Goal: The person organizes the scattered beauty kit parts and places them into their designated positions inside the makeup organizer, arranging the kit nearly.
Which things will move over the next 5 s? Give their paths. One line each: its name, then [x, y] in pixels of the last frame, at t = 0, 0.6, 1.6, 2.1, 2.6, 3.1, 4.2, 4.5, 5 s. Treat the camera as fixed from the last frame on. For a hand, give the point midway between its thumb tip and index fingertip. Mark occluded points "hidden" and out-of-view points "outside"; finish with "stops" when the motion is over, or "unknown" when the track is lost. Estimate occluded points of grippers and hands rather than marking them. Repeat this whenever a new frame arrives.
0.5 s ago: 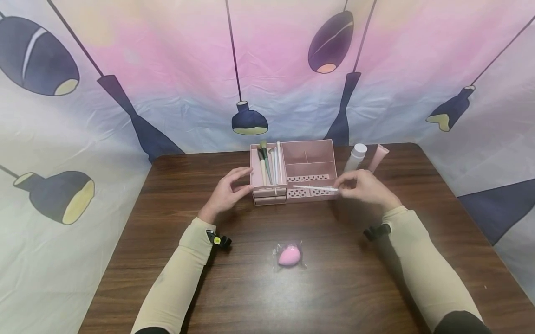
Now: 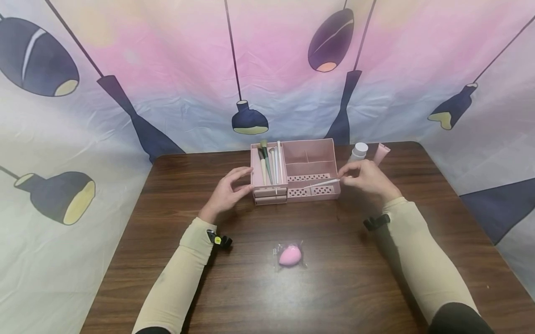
thin white makeup brush: [322, 184] [313, 171] hidden hidden hidden hidden hidden hidden hidden
right hand: [335, 178] [326, 168] [319, 163] [318, 165] [317, 171] [310, 184] [286, 216] [281, 225] [277, 240]

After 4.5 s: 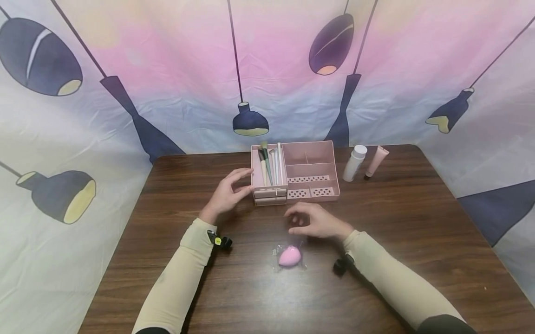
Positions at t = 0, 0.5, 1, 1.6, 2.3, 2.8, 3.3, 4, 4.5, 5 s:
pink makeup sponge in clear wrapper: [290, 257] [290, 257] [289, 259] [292, 263] [297, 240] [303, 217] [306, 202] [305, 189] [300, 190] [298, 191]
right hand: [281, 225] [277, 241] [278, 251] [283, 259] [290, 234] [296, 211] [301, 196] [299, 184] [293, 185] [288, 189]

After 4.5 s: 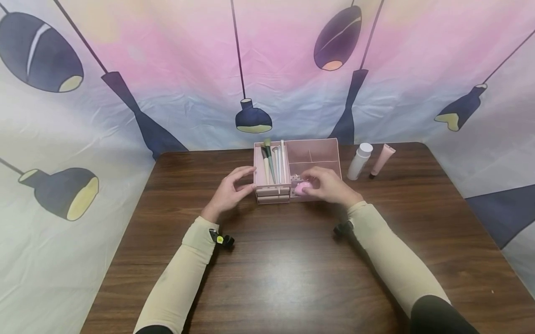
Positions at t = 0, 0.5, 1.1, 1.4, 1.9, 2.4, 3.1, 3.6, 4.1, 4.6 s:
right hand: [296, 184] [291, 187] [292, 189] [292, 189] [297, 181] [310, 170] [330, 154] [353, 141] [388, 132] [389, 140]

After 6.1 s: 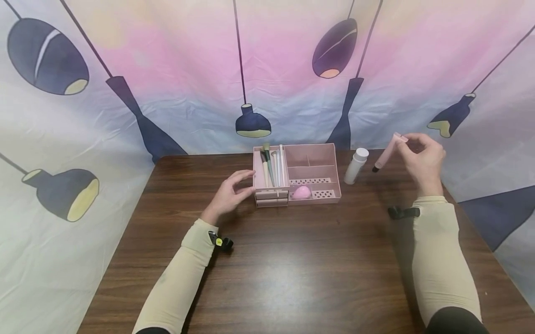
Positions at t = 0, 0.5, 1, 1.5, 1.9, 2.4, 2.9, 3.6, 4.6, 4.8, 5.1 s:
pink cosmetic tube: [386, 153] [378, 137] [346, 131] [323, 131] [312, 133] [306, 137] [300, 148] [298, 154] [301, 156] stops
right hand: [396, 137] [387, 119] [352, 115] [327, 115] [315, 118] [308, 123] [298, 134] [295, 143] stops

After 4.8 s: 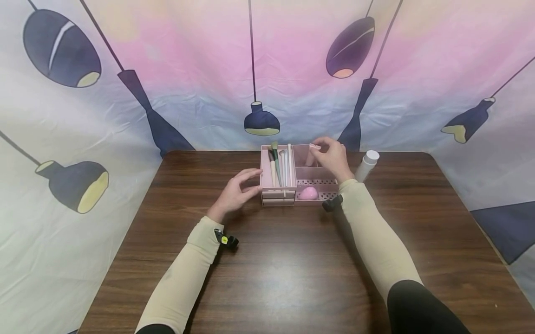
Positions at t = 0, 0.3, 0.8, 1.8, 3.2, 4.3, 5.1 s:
right hand: [306, 145] [307, 145] [299, 145] [298, 144] [305, 141] [319, 135] [337, 134]

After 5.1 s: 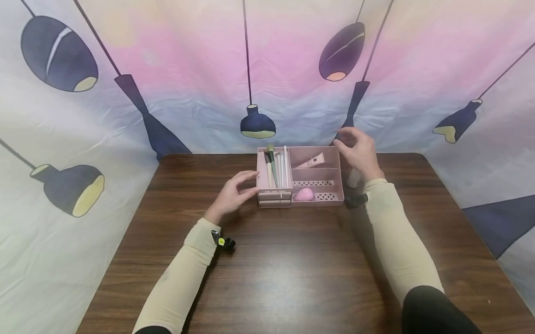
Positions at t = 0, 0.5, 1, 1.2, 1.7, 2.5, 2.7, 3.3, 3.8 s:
white cylindrical bottle: [354, 176] [354, 176] [354, 176] [361, 171] [361, 170] [363, 160] [362, 156] [350, 143] [337, 142]
right hand: [331, 135] [348, 140] [361, 149] [362, 153] [361, 157] [365, 146] [364, 143] [351, 130] [339, 128]

